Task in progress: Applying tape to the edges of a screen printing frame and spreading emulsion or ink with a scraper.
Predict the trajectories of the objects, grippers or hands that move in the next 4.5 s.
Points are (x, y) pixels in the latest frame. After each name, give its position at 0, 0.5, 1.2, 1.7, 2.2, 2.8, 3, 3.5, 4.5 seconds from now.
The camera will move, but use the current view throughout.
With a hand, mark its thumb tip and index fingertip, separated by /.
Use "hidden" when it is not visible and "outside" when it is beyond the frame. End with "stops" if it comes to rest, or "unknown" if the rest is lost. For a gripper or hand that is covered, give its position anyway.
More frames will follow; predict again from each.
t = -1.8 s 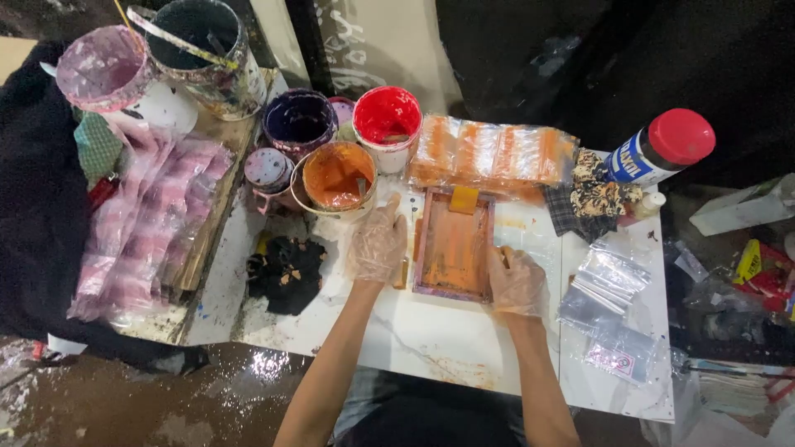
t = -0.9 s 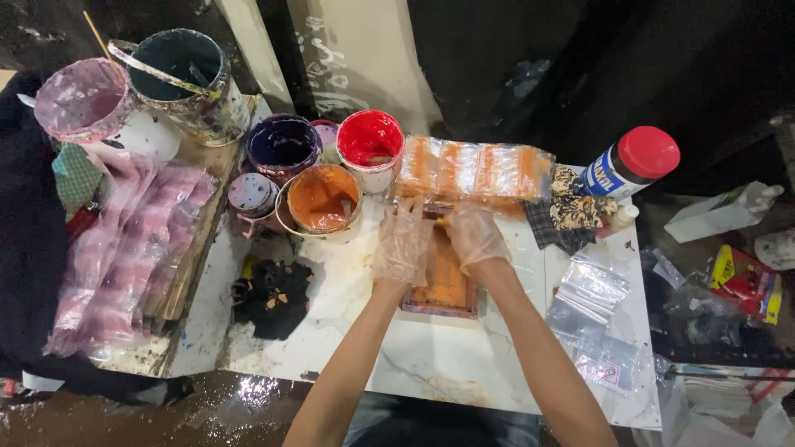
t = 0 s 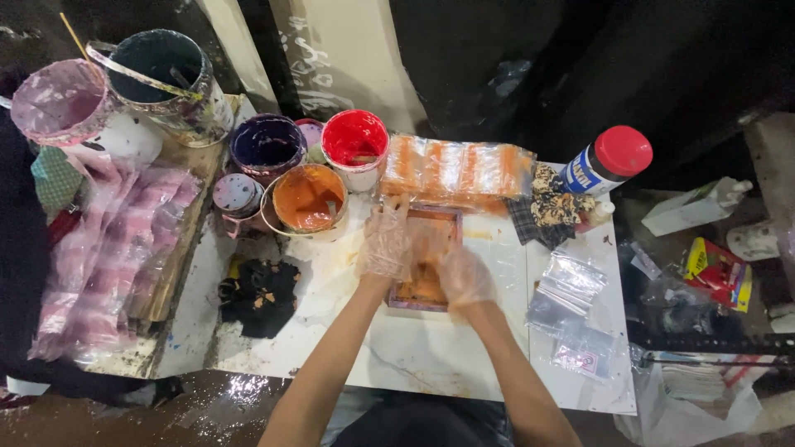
yellow rubber scraper: (430, 263) (426, 269) (425, 236) (428, 264) (426, 262) (426, 250) (429, 223) (424, 284) (428, 265)
right hand: (432, 258)/(443, 270) (432, 278)/(435, 284) (429, 240)/(435, 239) (432, 262)/(443, 258) (439, 274)/(430, 277) (433, 247)/(435, 249) (425, 231)/(435, 231) (417, 292)/(418, 288) (435, 274)/(427, 269)

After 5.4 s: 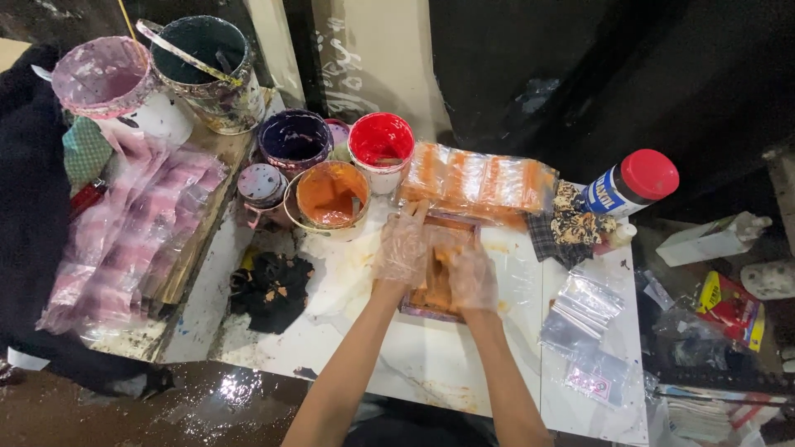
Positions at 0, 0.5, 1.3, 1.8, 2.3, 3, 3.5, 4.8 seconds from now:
yellow rubber scraper: (445, 255) (448, 272) (445, 286) (448, 255) (448, 286) (453, 236) (449, 273) (449, 240)
right hand: (442, 263)/(440, 256) (448, 278)/(447, 283) (450, 296)/(446, 296) (447, 250)/(450, 257) (454, 304)/(444, 302) (454, 243)/(453, 245) (440, 275)/(447, 277) (455, 248)/(451, 250)

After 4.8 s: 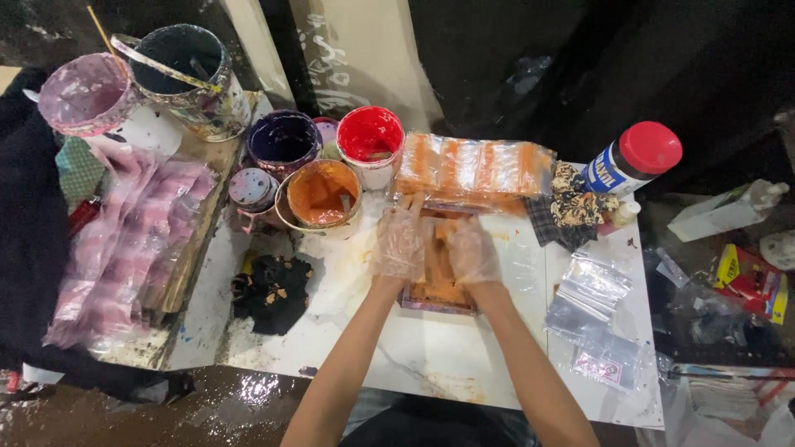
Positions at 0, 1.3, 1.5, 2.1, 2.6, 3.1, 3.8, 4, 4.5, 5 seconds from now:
yellow rubber scraper: (446, 232) (448, 296) (445, 273) (441, 240) (442, 277) (445, 240) (449, 237) (450, 216) stops
left hand: (414, 229)/(425, 195) (411, 235)/(425, 199) (411, 235)/(427, 199) (426, 228)/(431, 196) (411, 232)/(425, 197) (420, 228)/(426, 194) (414, 223)/(416, 194) (413, 216)/(415, 195) (385, 230)/(386, 216) (388, 234)/(393, 218)
right hand: (452, 239)/(448, 242) (444, 301)/(447, 303) (439, 281)/(444, 271) (435, 245)/(441, 252) (444, 283)/(445, 280) (451, 249)/(450, 254) (450, 235)/(456, 238) (456, 214)/(456, 209) (477, 255)/(482, 249) (468, 270)/(477, 266)

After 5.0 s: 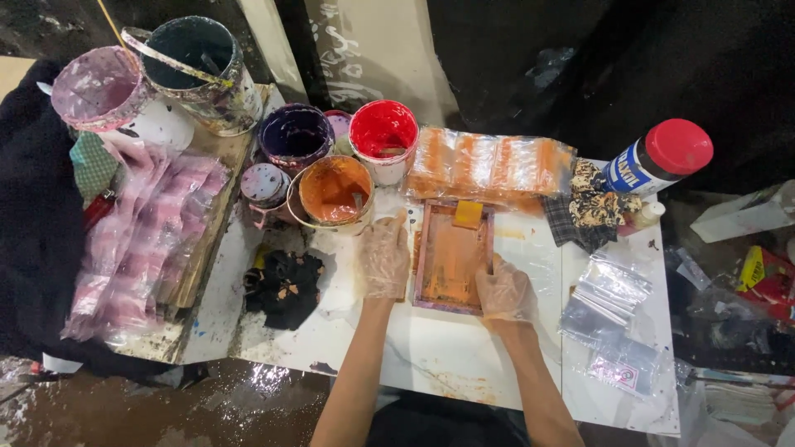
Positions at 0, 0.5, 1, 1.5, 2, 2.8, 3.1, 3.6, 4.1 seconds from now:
small wooden screen printing frame: (455, 257) (503, 249) (506, 257) (488, 261) stops
yellow rubber scraper: (468, 214) (522, 205) (524, 214) (502, 218) stops
right hand: (482, 268)/(491, 264) (538, 266)/(540, 258) (536, 271)/(538, 269) (519, 280)/(519, 271) (523, 278)/(519, 271) (524, 277)/(521, 273) (528, 277)/(524, 269) (529, 272)/(522, 259) (518, 272)/(528, 271)

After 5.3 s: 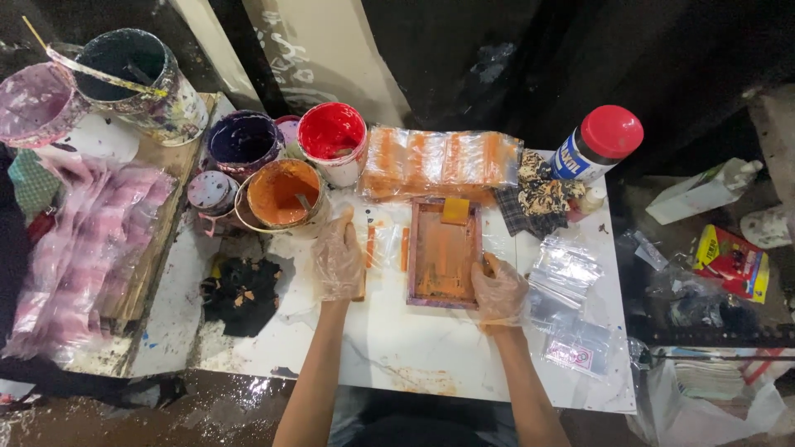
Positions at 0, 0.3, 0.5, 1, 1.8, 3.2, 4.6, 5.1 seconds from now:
yellow rubber scraper: (456, 210) (456, 211) (455, 212) (451, 211) (453, 208) (447, 266) (452, 236) (447, 259)
left hand: (348, 225)/(351, 216) (357, 232)/(355, 215) (352, 231)/(356, 215) (365, 229)/(364, 221) (410, 198)/(416, 198) (419, 202)/(423, 195) stops
right hand: (478, 264)/(485, 257) (474, 265)/(482, 258) (477, 265)/(484, 259) (496, 257)/(492, 261) (462, 211)/(456, 197) (453, 277)/(449, 283) (448, 244)/(446, 242) (448, 275)/(453, 280)

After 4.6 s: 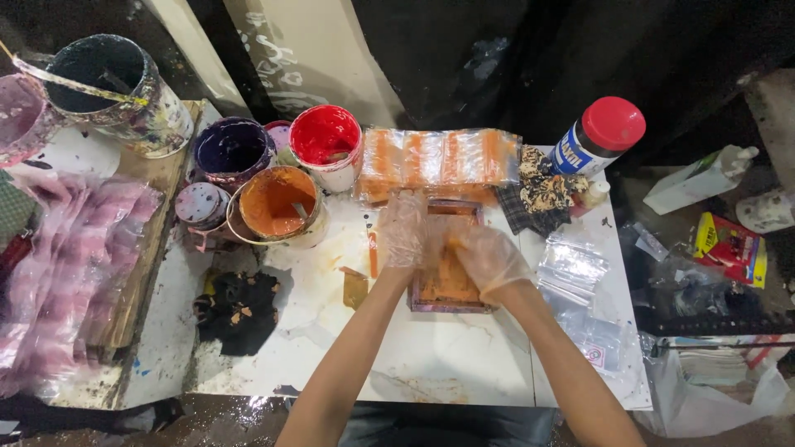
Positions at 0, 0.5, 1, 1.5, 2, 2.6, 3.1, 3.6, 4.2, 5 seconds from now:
yellow rubber scraper: (456, 242) (451, 266) (447, 229) (451, 286) (446, 234) (450, 236) (456, 272) (446, 254) (443, 227) (444, 271)
right hand: (451, 250)/(449, 248) (453, 282)/(459, 287) (456, 239)/(453, 239) (454, 295)/(451, 293) (454, 243)/(450, 246) (450, 243)/(453, 237) (461, 279)/(461, 283) (458, 251)/(459, 257) (454, 234)/(455, 244) (448, 283)/(457, 273)

